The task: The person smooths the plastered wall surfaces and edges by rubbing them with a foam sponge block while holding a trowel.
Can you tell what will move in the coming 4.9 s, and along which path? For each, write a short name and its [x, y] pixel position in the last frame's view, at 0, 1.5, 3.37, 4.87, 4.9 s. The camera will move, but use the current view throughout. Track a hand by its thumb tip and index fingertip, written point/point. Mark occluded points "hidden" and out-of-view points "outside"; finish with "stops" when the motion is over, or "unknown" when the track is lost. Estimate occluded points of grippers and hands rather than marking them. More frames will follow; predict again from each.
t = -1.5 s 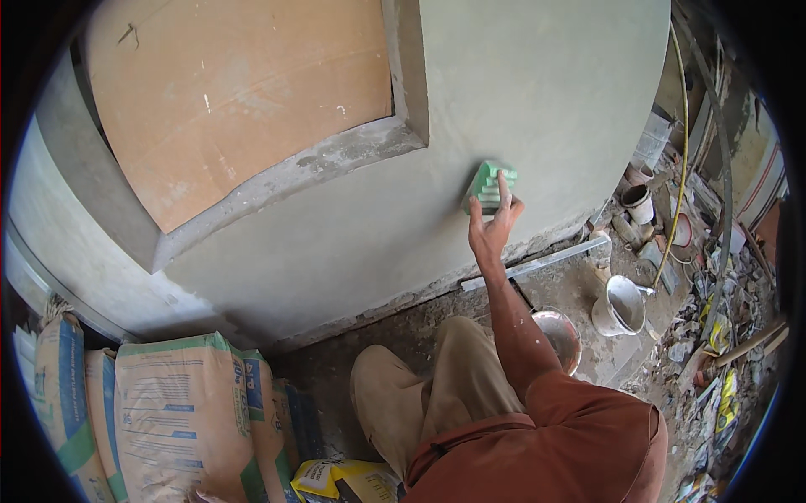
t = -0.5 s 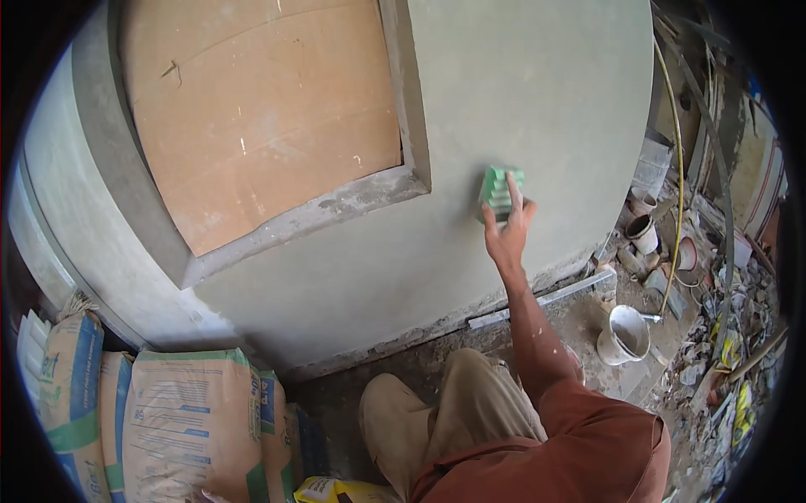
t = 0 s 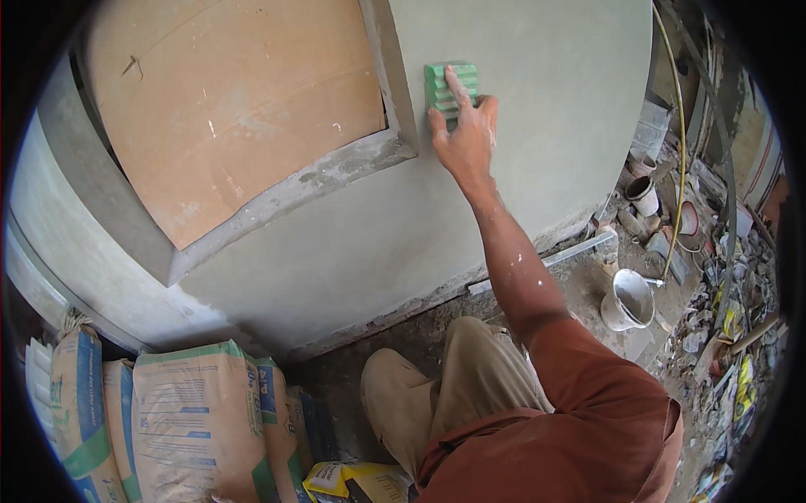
green foam sponge block: [451, 91] [481, 219] [478, 89] [434, 103] [443, 114]
right hand: [438, 117]/[451, 77] [465, 219]/[488, 197] [465, 105]/[481, 67] [420, 111]/[434, 72] [434, 127]/[450, 91]

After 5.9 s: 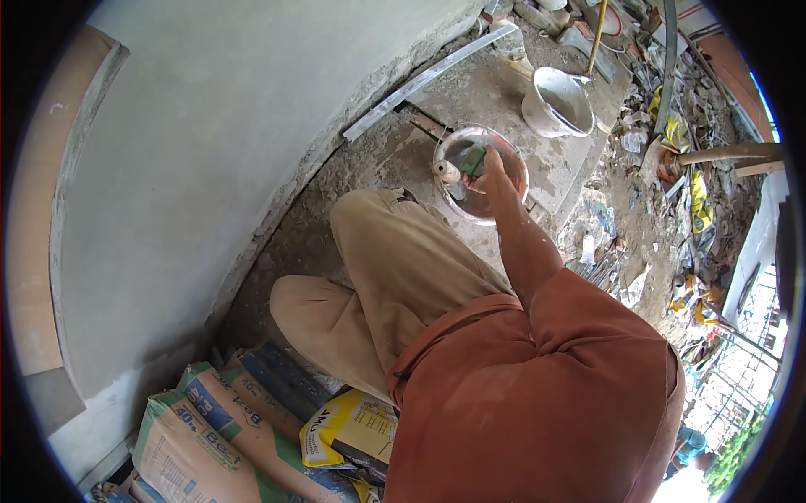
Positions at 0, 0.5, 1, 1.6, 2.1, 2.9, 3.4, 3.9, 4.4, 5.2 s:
green foam sponge block: [474, 160] [476, 163] [446, 46] hidden hidden hidden hidden hidden outside hidden
right hand: [484, 142]/[475, 149] [493, 142]/[474, 155] [482, 46]/[456, 20] unknown

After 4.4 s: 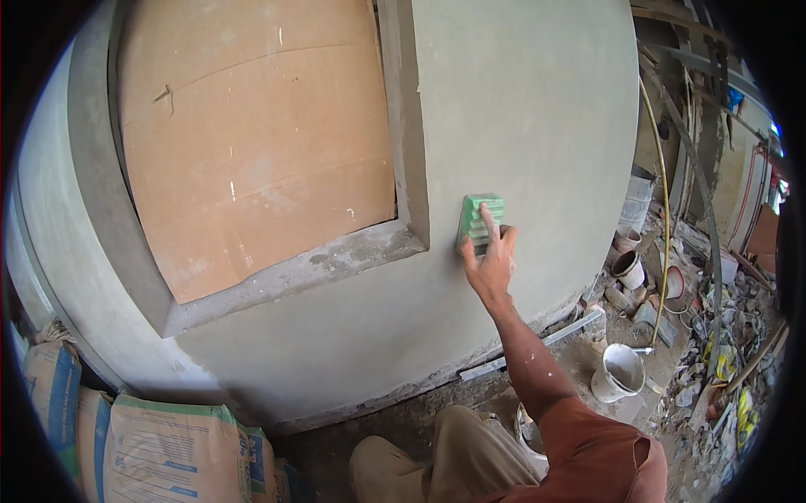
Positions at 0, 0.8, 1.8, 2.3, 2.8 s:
green foam sponge block: [481, 223] [456, 154] [486, 259] [481, 268] [479, 283]
right hand: [466, 228]/[483, 192] [447, 173]/[468, 132] [466, 268]/[488, 237] [468, 277]/[493, 251] [462, 291]/[485, 267]

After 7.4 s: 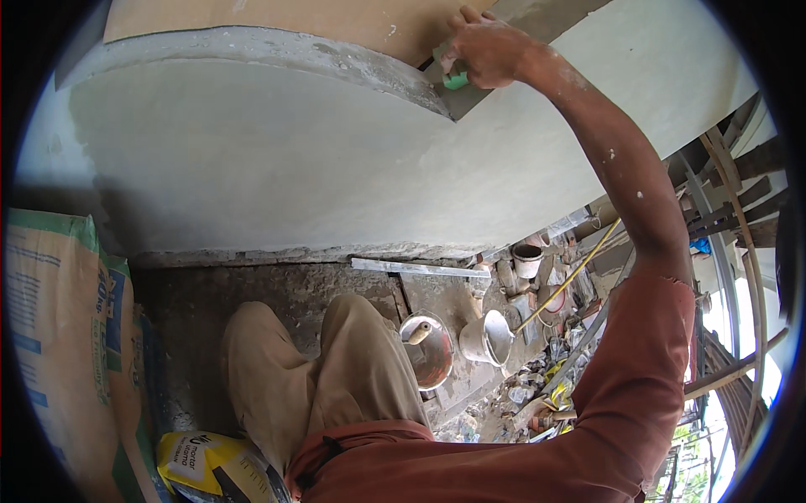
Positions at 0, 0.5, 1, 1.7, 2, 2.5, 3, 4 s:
green foam sponge block: [453, 73] [468, 79] [464, 59] [420, 144] [473, 19] [492, 36] [469, 47] [462, 29]
right hand: [481, 74]/[453, 73] [493, 72]/[461, 69] [498, 95]/[497, 33] [458, 160]/[419, 139] [552, 163]/[575, 172] [527, 145]/[550, 150] [524, 143]/[543, 144] [519, 145]/[538, 145]

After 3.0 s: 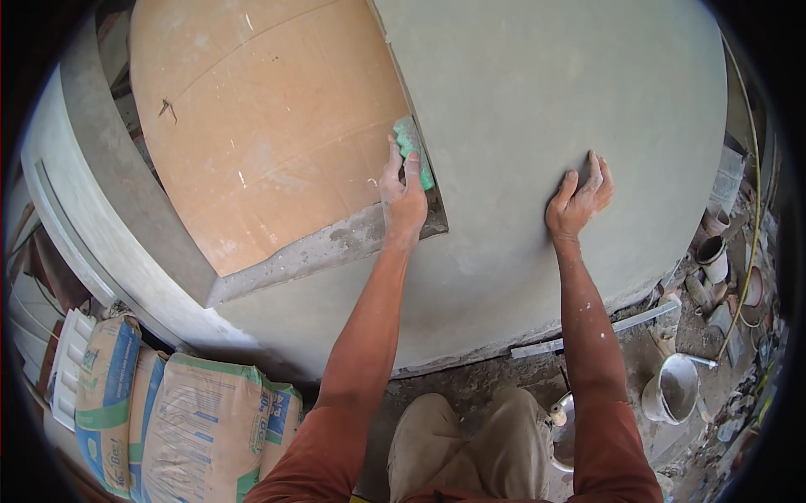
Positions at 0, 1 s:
green foam sponge block: [414, 153] [396, 145]
left hand: [409, 145]/[386, 126] [392, 133]/[374, 119]

